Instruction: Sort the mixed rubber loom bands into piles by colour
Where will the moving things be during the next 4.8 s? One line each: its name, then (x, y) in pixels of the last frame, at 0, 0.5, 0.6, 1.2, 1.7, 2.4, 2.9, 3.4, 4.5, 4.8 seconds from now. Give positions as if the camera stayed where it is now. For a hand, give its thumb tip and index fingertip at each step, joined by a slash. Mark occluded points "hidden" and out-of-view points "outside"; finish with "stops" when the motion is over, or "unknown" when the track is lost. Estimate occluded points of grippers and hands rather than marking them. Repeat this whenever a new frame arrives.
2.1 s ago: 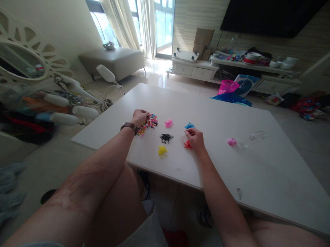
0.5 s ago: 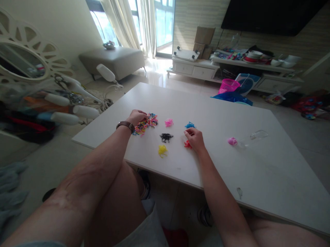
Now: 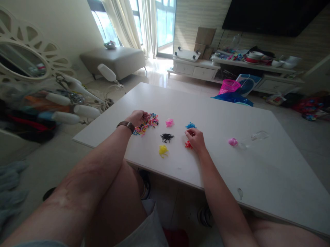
left hand: (148, 115)/(148, 113) (152, 122)/(148, 119) (151, 125)/(148, 121) (151, 126)/(148, 119) (152, 126)/(151, 124) (150, 118)/(148, 115) (149, 117)/(151, 114) (150, 115)/(151, 113) (147, 117)/(148, 115) (141, 118)/(144, 116)

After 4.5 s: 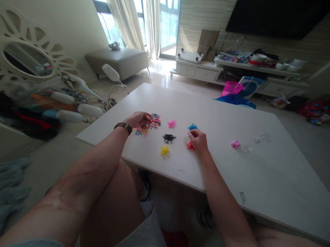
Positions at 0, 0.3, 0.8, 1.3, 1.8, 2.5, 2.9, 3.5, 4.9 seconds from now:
blue loom band: hidden (138, 134) (138, 134) (139, 134) (136, 128) (163, 132) (189, 137) (197, 129) hidden
left hand: (149, 117)/(151, 115) (144, 119)/(147, 116) (136, 127)/(134, 125) (138, 135)/(135, 132) (137, 129)/(134, 129) (164, 132)/(161, 130) (188, 140)/(187, 139) (182, 124)/(184, 126) (181, 134)/(181, 132)
right hand: (189, 133)/(189, 135) (189, 133)/(189, 135) (190, 132)/(189, 134) (193, 132)/(191, 133) (191, 132)/(191, 134) (181, 136)/(179, 134) (192, 137)/(188, 138) (197, 127)/(197, 127) (199, 147)/(198, 142)

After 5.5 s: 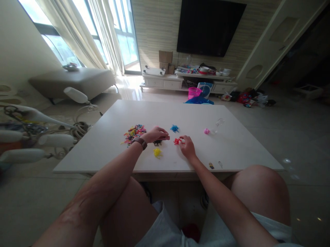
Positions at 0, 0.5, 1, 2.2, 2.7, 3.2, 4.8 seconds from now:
left hand: (171, 135)/(168, 136) (170, 143)/(168, 142) (159, 148)/(160, 147) (158, 141)/(160, 138) (158, 145)/(162, 137) (156, 147)/(163, 138) (137, 131)/(136, 130)

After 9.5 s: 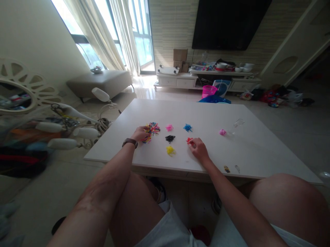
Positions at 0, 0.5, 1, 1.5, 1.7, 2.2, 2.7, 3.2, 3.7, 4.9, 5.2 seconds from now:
small bunch of mixed loom bands: hidden hidden hidden hidden hidden hidden (146, 127) (167, 135) (172, 146) (183, 139) (185, 140)
left hand: (149, 135)/(149, 130) (148, 131)/(147, 128) (149, 131)/(147, 128) (150, 130)/(148, 128) (148, 132)/(148, 129) (146, 132)/(150, 131) (147, 129)/(148, 127) (166, 137)/(167, 136) (170, 149)/(172, 148) (186, 138)/(184, 136) (188, 140)/(187, 138)
right hand: (191, 144)/(189, 145) (191, 144)/(189, 145) (191, 145)/(189, 146) (191, 145)/(189, 146) (191, 145)/(189, 146) (191, 145)/(189, 146) (191, 145)/(190, 146) (191, 145)/(190, 147) (191, 145)/(190, 147) (186, 152)/(182, 144) (186, 153)/(182, 143)

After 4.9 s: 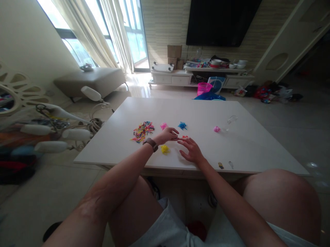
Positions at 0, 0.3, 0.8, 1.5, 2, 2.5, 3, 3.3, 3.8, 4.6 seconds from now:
small bunch of mixed loom bands: (178, 138) (179, 139) (180, 141) (185, 141) (187, 128) hidden hidden hidden hidden hidden
black loom band: hidden hidden hidden hidden hidden (172, 130) (167, 135) (168, 135) hidden hidden
left hand: (181, 137)/(179, 135) (183, 138)/(181, 136) (184, 139)/(182, 137) (165, 136)/(164, 135) (154, 128)/(154, 128) (154, 129)/(154, 129) (153, 128)/(154, 129) (154, 129)/(154, 129) (149, 125)/(148, 126) (143, 135)/(142, 133)
right hand: (180, 151)/(177, 143) (180, 151)/(176, 142) (181, 150)/(177, 143) (186, 142)/(183, 142) (188, 129)/(187, 130) (173, 130)/(172, 131) (168, 135)/(167, 136) (169, 134)/(167, 135) (166, 139)/(166, 133) (175, 140)/(173, 138)

